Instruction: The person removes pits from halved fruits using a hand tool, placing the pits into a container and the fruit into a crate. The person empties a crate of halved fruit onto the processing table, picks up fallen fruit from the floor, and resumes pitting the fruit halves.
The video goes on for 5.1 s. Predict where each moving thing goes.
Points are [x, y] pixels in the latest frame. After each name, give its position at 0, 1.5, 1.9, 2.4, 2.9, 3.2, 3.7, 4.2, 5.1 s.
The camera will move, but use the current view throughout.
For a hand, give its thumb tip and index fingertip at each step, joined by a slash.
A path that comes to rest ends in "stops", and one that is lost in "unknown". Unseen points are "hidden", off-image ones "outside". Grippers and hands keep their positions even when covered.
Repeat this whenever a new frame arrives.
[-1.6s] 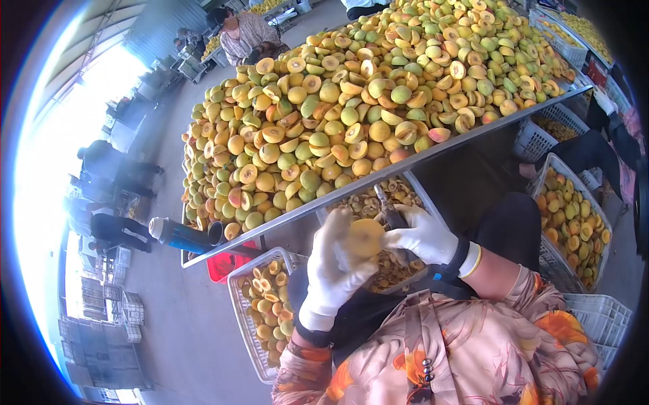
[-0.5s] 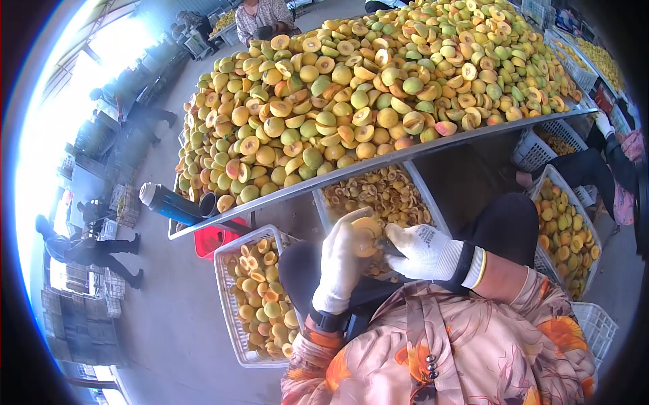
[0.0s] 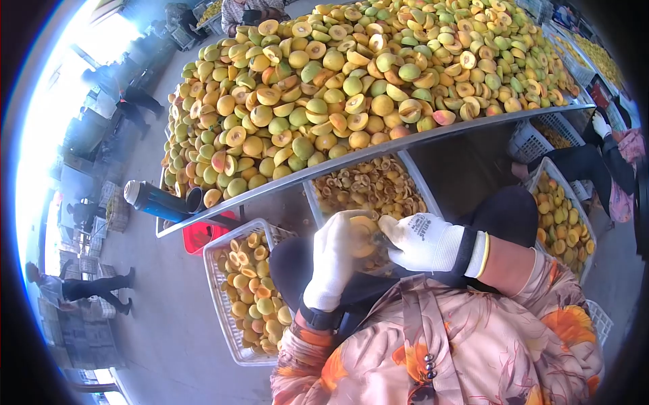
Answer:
metal pitting tool with dark handle: [384, 241] [375, 239] [374, 232] [377, 228] [364, 227] [375, 235] [392, 252] [396, 255] [369, 251]
yellow peach half: [362, 234] [355, 215] [352, 207] [358, 202] [347, 204] [361, 213] [381, 230] [298, 236] hidden
left hand: [341, 214]/[367, 215] [325, 193]/[348, 195] [315, 192]/[344, 192] [334, 183]/[356, 183] [328, 184]/[354, 191] [357, 195]/[371, 200] [374, 206]/[389, 211] [267, 215]/[297, 211] [279, 326]/[275, 320]
right hand: [390, 252]/[390, 232] [374, 257]/[358, 242] [366, 249]/[351, 236] [367, 242]/[361, 237] [371, 251]/[367, 251] [382, 259]/[381, 257] [401, 281]/[400, 279] [407, 287]/[404, 283] [379, 263]/[378, 251]

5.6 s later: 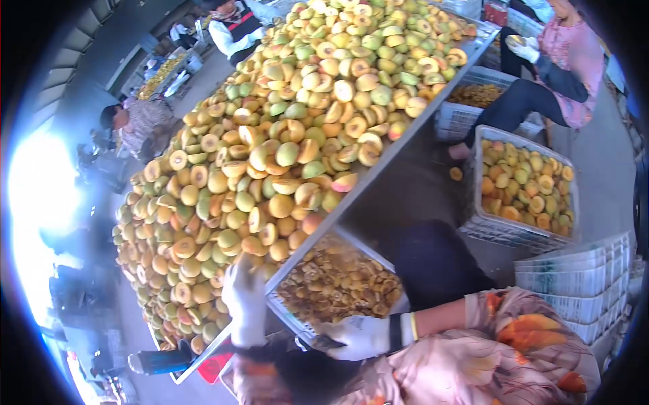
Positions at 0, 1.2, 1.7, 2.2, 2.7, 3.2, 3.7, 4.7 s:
metal pitting tool with dark handle: [323, 341] [325, 334] [326, 372] [341, 381] [347, 350] [350, 339] [334, 331] [331, 373]
orange-yellow peach half: [248, 264] [284, 322] [292, 371] [317, 375] [262, 387] hidden hidden hidden
orange-yellow peach half: hidden hidden hidden hidden hidden hidden [218, 311] [297, 380]
left hand: [256, 271]/[246, 256] [261, 318]/[280, 300] [268, 375]/[278, 354] [288, 376]/[302, 351] [229, 388]/[250, 366] [229, 355]/[212, 347] [216, 314]/[211, 304] [281, 394]/[278, 361]
right hand: [328, 349]/[326, 339] [330, 347]/[323, 326] [324, 383]/[320, 370] [357, 396]/[356, 391] [358, 366]/[355, 352] [355, 348]/[353, 334] [338, 344]/[335, 327] [336, 383]/[330, 368]

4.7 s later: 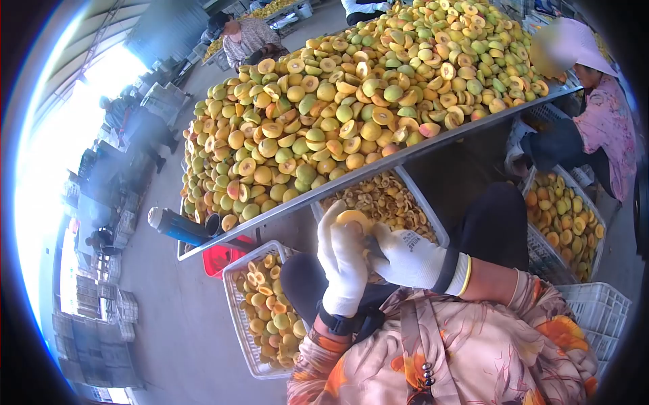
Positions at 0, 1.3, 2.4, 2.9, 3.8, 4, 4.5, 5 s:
metal pitting tool with dark handle: [373, 246] [382, 249] [387, 225] [371, 232] [367, 245] [367, 235] [360, 235] [352, 234]
orange-yellow peach half: [353, 224] [368, 225] hidden hidden hidden hidden hidden hidden
greenish-yellow peach half: hidden hidden [295, 174] [341, 217] [347, 217] [344, 209] [339, 211] [326, 213]
left hand: [337, 225]/[342, 206] [353, 206]/[369, 204] [305, 175]/[293, 170] [314, 209]/[341, 196] [327, 208]/[340, 200] [323, 203]/[335, 194] [321, 200]/[336, 201] [309, 205]/[322, 203]
right hand: [373, 258]/[375, 241] [381, 273]/[387, 273] [389, 235]/[393, 226] [366, 241]/[372, 229] [360, 260]/[350, 250] [359, 246]/[355, 238] [353, 245]/[348, 231] [348, 238]/[349, 228]

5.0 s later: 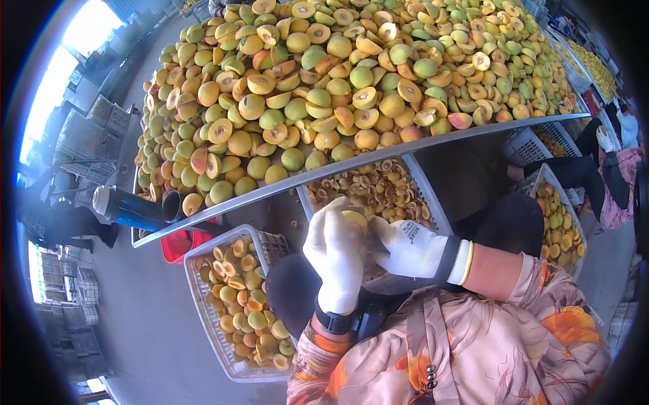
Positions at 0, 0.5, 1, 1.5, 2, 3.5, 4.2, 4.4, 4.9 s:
metal pitting tool with dark handle: [375, 244] [367, 253] [368, 250] [366, 249] [373, 264] [378, 239] [391, 229] [388, 231] [389, 242]
greenish-yellow peach half: [353, 222] [343, 224] [344, 223] [345, 224] [359, 239] hidden hidden hidden hidden
red-blushed orange peach half: [200, 160] [200, 160] [200, 160] [200, 160] [200, 160] [200, 160] [200, 157] [193, 159] [344, 223]
left hand: [330, 208]/[344, 203] [321, 217]/[330, 203] [321, 211]/[333, 202] [317, 210]/[334, 200] [337, 214]/[367, 210] [284, 306]/[266, 295] [210, 153]/[186, 156] [199, 154]/[177, 160] [337, 259]/[331, 191]
right hand: [371, 251]/[369, 234] [353, 272]/[337, 261] [358, 270]/[355, 268] [355, 267]/[352, 265] [370, 291]/[372, 285] [375, 259]/[381, 253] [387, 250]/[385, 233] [386, 251]/[382, 230] [384, 268]/[383, 234]

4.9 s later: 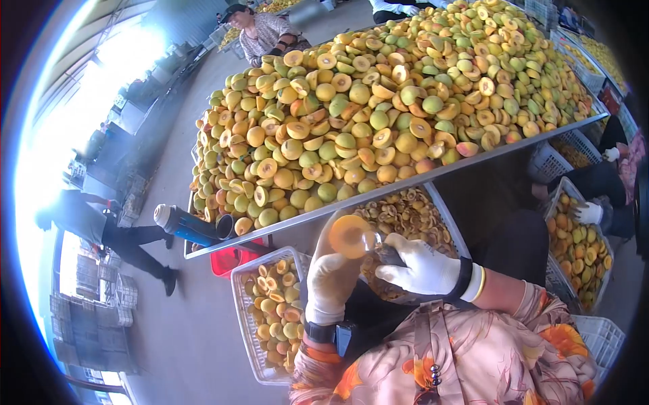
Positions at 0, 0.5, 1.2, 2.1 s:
metal pitting tool with dark handle: [386, 252] [407, 283] [409, 279] [448, 257]
red-blushed orange peach half: [350, 236] [383, 263] [399, 252] [446, 234]
left hand: [340, 258]/[342, 214] [367, 259]/[369, 238] [381, 240]/[391, 226] [440, 213]/[447, 215]
right hand: [382, 271]/[382, 246] [400, 298]/[405, 274] [407, 297]/[393, 286] [441, 288]/[450, 298]

